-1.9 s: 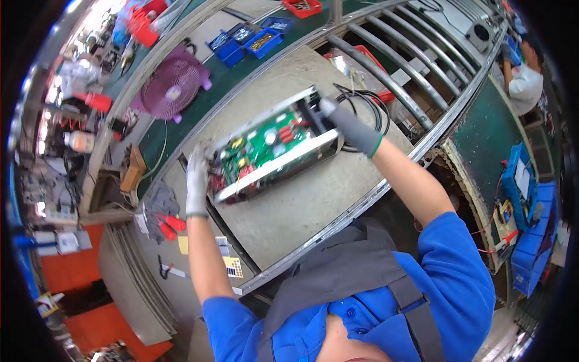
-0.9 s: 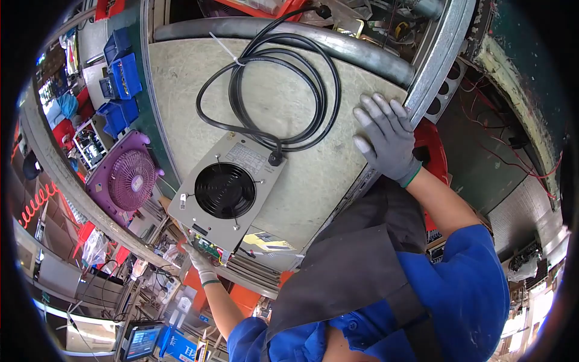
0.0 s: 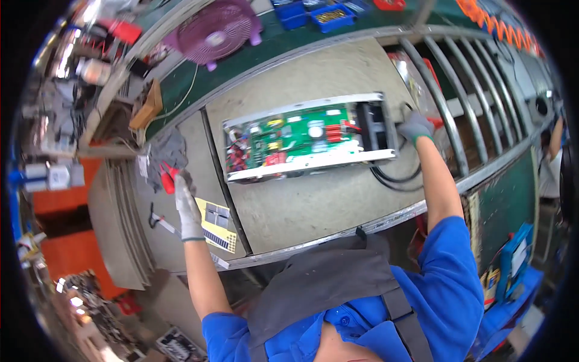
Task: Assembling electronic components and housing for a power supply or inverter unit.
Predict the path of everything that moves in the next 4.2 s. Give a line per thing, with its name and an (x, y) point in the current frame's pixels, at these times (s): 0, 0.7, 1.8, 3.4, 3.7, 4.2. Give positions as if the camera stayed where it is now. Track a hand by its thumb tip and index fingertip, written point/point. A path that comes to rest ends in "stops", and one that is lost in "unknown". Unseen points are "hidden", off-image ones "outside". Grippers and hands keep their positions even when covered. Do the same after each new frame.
open inverter unit with green circuit board: (308, 138) (319, 144) (202, 332) (188, 345) stops
black coiled power cord: (401, 154) (384, 131) (163, 298) (158, 325) (158, 317) (159, 327)
grey-green pallet board: (308, 186) (308, 186) hidden (171, 283) (162, 333) hidden
left hand: (180, 178)/(185, 170) (253, 152)/(268, 152) (224, 341)/(221, 332) (219, 360)/(215, 354) outside/(254, 361) (282, 349)/(287, 347)
right hand: (401, 130)/(415, 115) (398, 95)/(383, 93) (151, 299)/(156, 302) (159, 333)/(160, 330) (147, 323)/(146, 321) (167, 306)/(161, 302)

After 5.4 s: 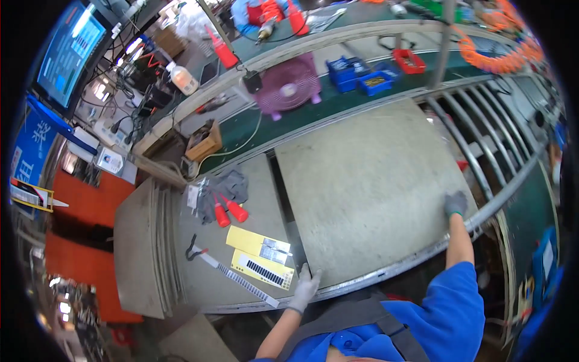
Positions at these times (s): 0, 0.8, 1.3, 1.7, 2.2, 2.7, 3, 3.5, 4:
grey-green pallet board: hidden (313, 223) (188, 320) (148, 318) (136, 269) (138, 258) (138, 258) (138, 258) hidden
left hand: (319, 272)/(304, 266) (245, 287)/(249, 294) outside outside (168, 326)/(166, 331) (169, 318)/(160, 311) (156, 304)/(152, 305) (218, 297)/(206, 295) (254, 247)/(242, 238)
right hand: (448, 193)/(462, 193) (439, 183)/(436, 189) (269, 218)/(278, 209) (188, 327)/(174, 311) (156, 272)/(150, 262) (184, 283)/(175, 271) (423, 299)/(431, 302) (383, 292)/(387, 288) (438, 287)/(437, 292)

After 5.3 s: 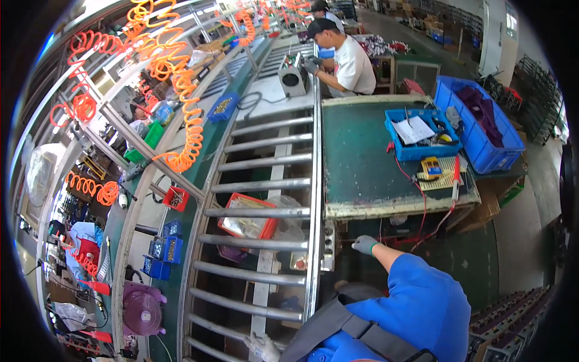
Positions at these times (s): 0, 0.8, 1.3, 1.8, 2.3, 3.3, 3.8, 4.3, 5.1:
open inverter unit with white zip ties: (292, 77) (292, 77) (292, 77) (292, 77) (292, 77) (296, 98) (287, 116) (280, 172) (256, 269)
whitish pallet board: (271, 98) (271, 98) (271, 98) (271, 98) (271, 98) (276, 159) (277, 180) (277, 226) (259, 241)
left hand: (261, 333)/(251, 331) (265, 337)/(258, 335) (259, 334)/(252, 331) (266, 337)/(264, 335) (269, 311)/(263, 303) (290, 120)/(279, 103) (286, 144)/(274, 127) (272, 213)/(257, 195) (262, 318)/(242, 316)
right hand: (351, 247)/(356, 246) (306, 195)/(312, 193) (346, 195)/(346, 198) (347, 218)/(347, 219) (413, 228)/(412, 229) (430, 200)/(433, 199) (442, 207)/(443, 208) (415, 199)/(416, 201) (350, 227)/(351, 221)

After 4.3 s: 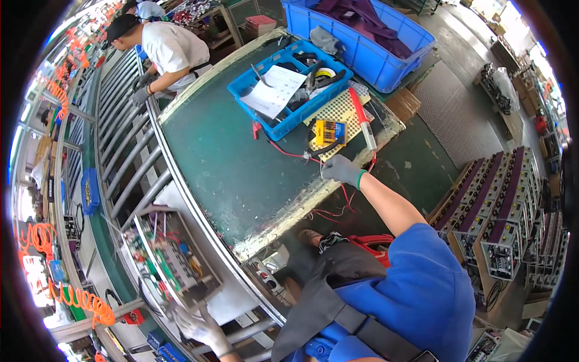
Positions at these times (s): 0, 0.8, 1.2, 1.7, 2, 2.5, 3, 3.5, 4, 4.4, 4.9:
open inverter unit with white zip ties: (170, 258) (233, 341) (249, 352) (258, 357) outside outside outside (254, 359) outside outside (246, 357)
whitish pallet board: (213, 285) (212, 312) (277, 345) (285, 345) stops
left hand: (198, 306)/(174, 307) outside outside outside outside (294, 352)/(289, 358) outside outside outside outside outside
right hand: (323, 174)/(325, 175) (273, 255)/(269, 245) (254, 302)/(237, 298) (264, 325)/(254, 316) (292, 340)/(284, 336) outside outside/(280, 361) outside outside outside (263, 357)/(240, 352)

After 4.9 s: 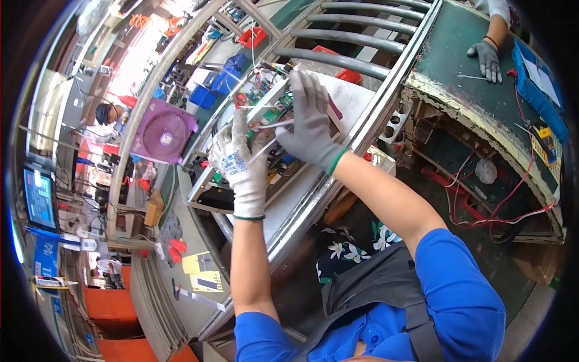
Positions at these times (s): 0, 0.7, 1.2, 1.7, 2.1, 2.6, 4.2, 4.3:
open inverter unit with white zip ties: (262, 131) (262, 124) (266, 126) (270, 133) (252, 146) stops
white zip tie: (472, 77) (472, 77) (472, 77) (461, 86) (434, 100) (279, 171) hidden hidden
left hand: (260, 136)/(237, 111) (259, 125)/(239, 108) (265, 113)/(242, 103) (260, 121)/(237, 116) (300, 191)/(293, 167) (274, 167)/(264, 155) (304, 145)/(299, 142) (304, 144)/(300, 142)
right hand: (284, 124)/(297, 73) (281, 129)/(265, 114) (281, 113)/(271, 105) (470, 81)/(467, 77) (441, 99)/(440, 94) (336, 136)/(331, 136) (300, 118)/(300, 119) (300, 116)/(301, 117)

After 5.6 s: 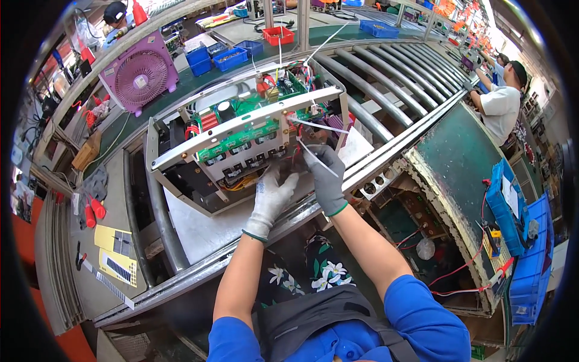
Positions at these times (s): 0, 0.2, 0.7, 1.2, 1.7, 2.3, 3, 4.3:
left hand: (292, 174)/(292, 170) (293, 162)/(293, 161) (297, 173)/(297, 162) (300, 171)/(300, 164) (302, 171)/(301, 164) (299, 166)/(295, 166) (300, 158)/(298, 161) (270, 197)/(250, 173)
right hand: (306, 154)/(306, 148) (305, 156)/(305, 149) (309, 163)/(308, 153) (317, 159)/(311, 155) (310, 169)/(310, 161) (318, 159)/(314, 157) (305, 166)/(307, 164) (334, 166)/(343, 151)

